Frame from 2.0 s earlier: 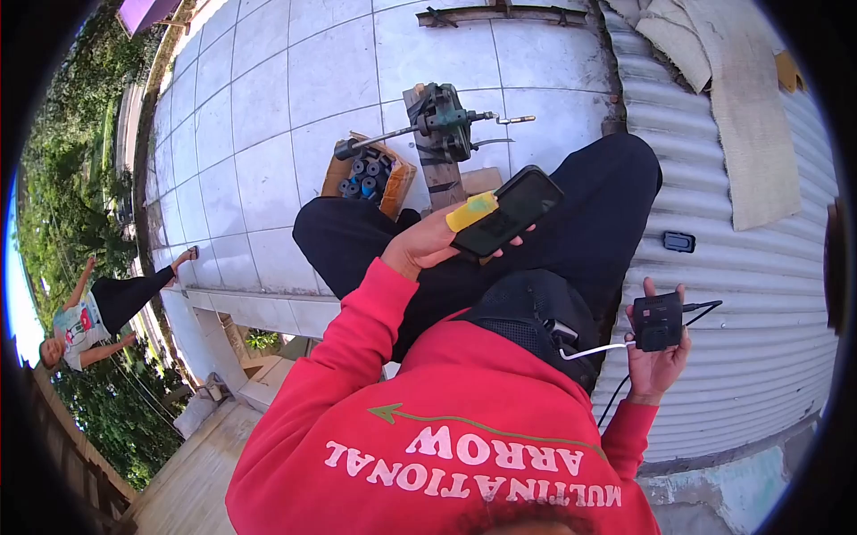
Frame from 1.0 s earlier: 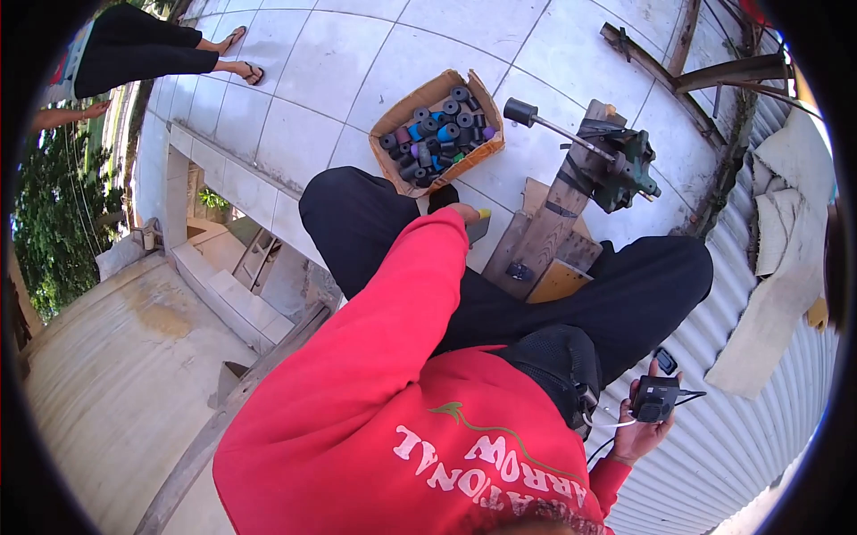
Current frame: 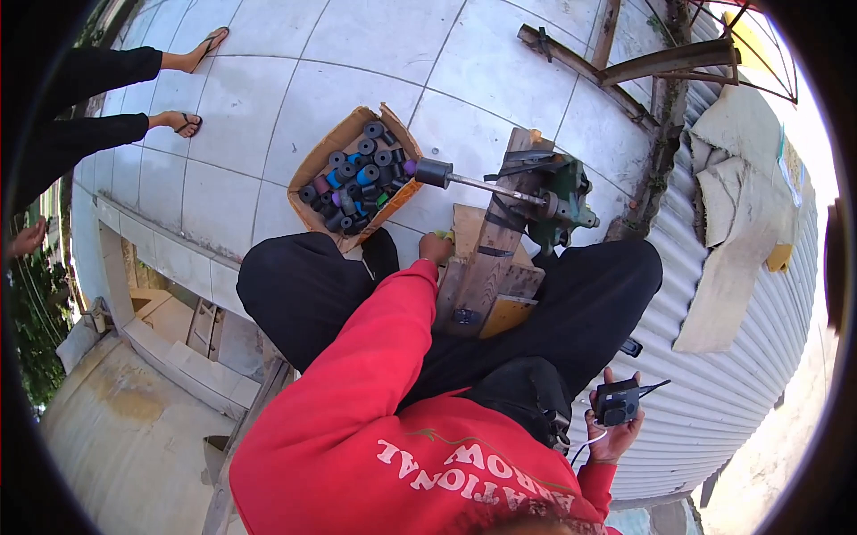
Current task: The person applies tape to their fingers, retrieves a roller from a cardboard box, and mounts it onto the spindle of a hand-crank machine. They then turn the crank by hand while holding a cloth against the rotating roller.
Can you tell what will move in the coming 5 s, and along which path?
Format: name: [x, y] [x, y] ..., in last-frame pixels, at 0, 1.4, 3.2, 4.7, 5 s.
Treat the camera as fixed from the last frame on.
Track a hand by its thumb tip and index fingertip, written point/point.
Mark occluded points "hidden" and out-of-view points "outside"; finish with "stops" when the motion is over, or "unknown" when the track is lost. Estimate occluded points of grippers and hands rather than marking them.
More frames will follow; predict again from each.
black electronic box with cables: [616, 401] [605, 423] [588, 424] [589, 434] hidden
left hand: [453, 238]/[443, 240] [571, 392]/[579, 387] [586, 386]/[597, 383] [589, 425]/[613, 423] [583, 424]/[590, 424]
right hand: [640, 403]/[638, 371] [635, 423]/[623, 397] [594, 443]/[599, 412] [570, 426]/[587, 415] [569, 441]/[577, 436]

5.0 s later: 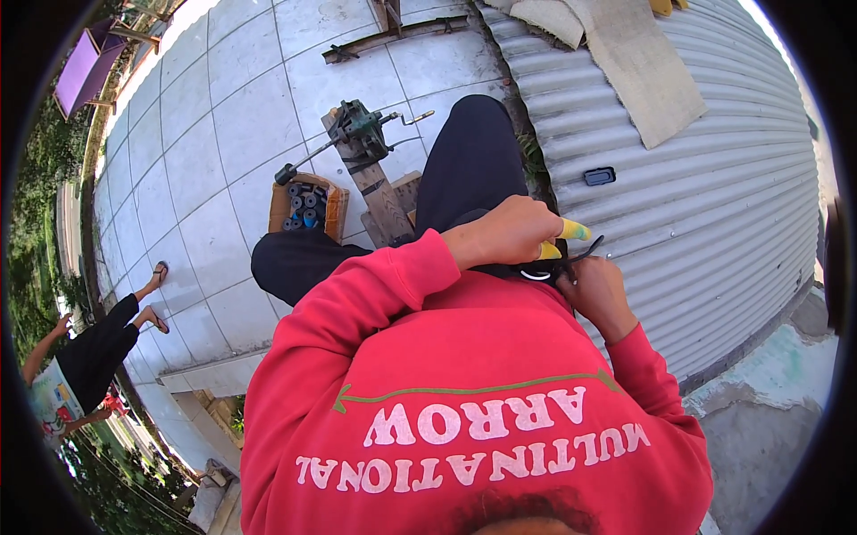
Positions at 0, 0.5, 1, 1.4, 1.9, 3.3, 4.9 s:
left hand: [535, 245]/[548, 241] [553, 250]/[568, 228] [497, 264]/[501, 243] [516, 249]/[516, 238] [557, 285]/[568, 279] [293, 198]/[289, 183] [288, 179]/[281, 165]
right hand: [564, 277]/[573, 270] [578, 305]/[589, 308] [518, 189]/[514, 188] [514, 217]/[510, 219] [563, 287]/[551, 284] [465, 137]/[466, 107] unknown

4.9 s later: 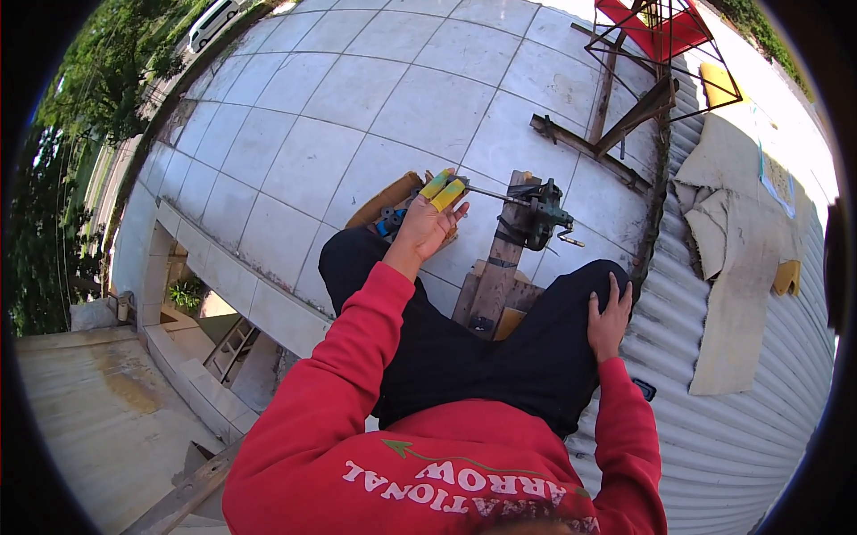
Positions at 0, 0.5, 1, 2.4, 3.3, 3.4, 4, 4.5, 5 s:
dark grey rubber roller: [458, 185] [456, 183] [490, 193] [513, 200] stops
dark grey rubber roller: hidden hidden hidden hidden [437, 179] [436, 180] [443, 183] [456, 188] [457, 186]
left hand: [450, 188]/[453, 171] [453, 193]/[451, 172] [480, 203]/[481, 184] [414, 239]/[405, 232] [428, 176]/[441, 170] [428, 176]/[438, 174] [434, 184]/[434, 177] [454, 198]/[448, 179] [460, 200]/[456, 181]

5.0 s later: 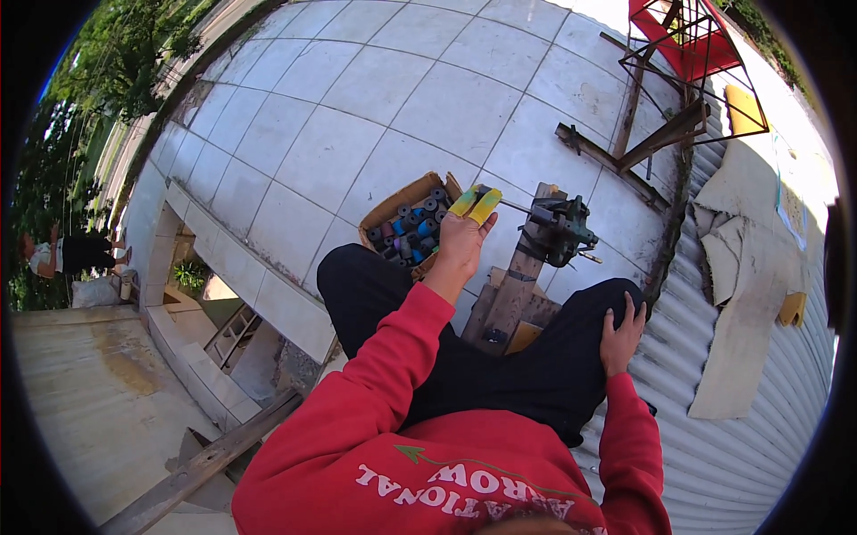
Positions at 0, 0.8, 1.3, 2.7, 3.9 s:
dark grey rubber roller: [483, 195] [519, 208] stops
left hand: [484, 208]/[482, 189] [405, 208]/[399, 202] [418, 222]/[399, 213] [297, 143]/[298, 146] [396, 220]/[383, 211]

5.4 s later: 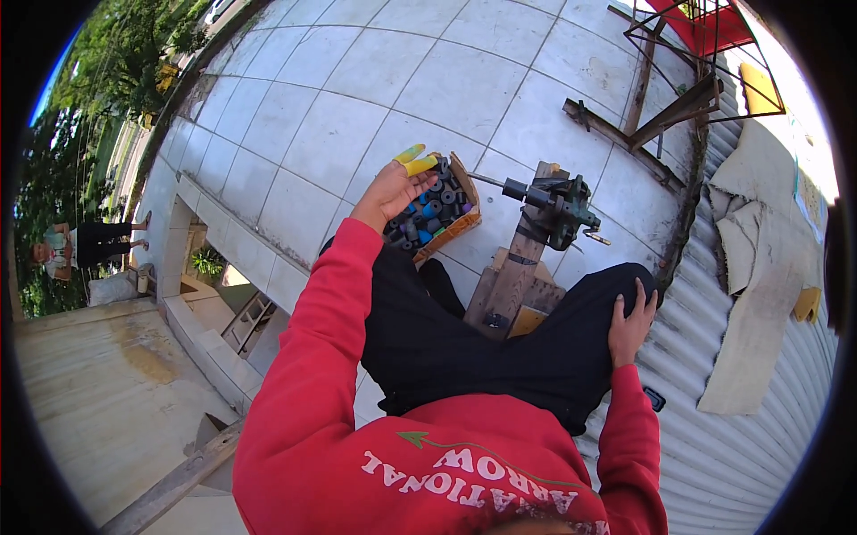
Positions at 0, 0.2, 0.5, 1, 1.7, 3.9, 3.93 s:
dark grey rubber roller: [433, 163] [457, 168] [456, 170] [465, 173] [478, 177] [504, 186] [504, 186]
left hand: [423, 162]/[425, 149] [444, 164]/[450, 150] [442, 167]/[448, 150] [448, 170]/[455, 153] [467, 173]/[471, 155] [438, 198]/[421, 183] [437, 198]/[420, 184]

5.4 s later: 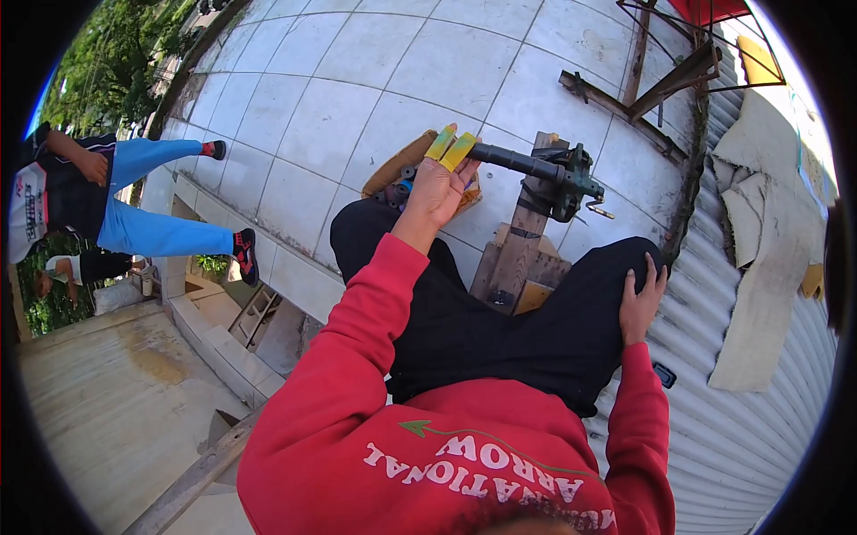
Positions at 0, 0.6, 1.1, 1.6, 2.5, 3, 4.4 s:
left hand: [460, 146]/[455, 124] [443, 139]/[461, 131] [493, 184]/[492, 178] [498, 185]/[495, 181] [504, 194]/[500, 194] [499, 162]/[502, 155] [400, 105]/[400, 92]
right hand: [634, 272]/[650, 254] [613, 275]/[616, 256] [525, 264]/[523, 252] [517, 262]/[510, 244] [515, 262]/[509, 241] [516, 258]/[509, 240] [562, 299]/[565, 293]

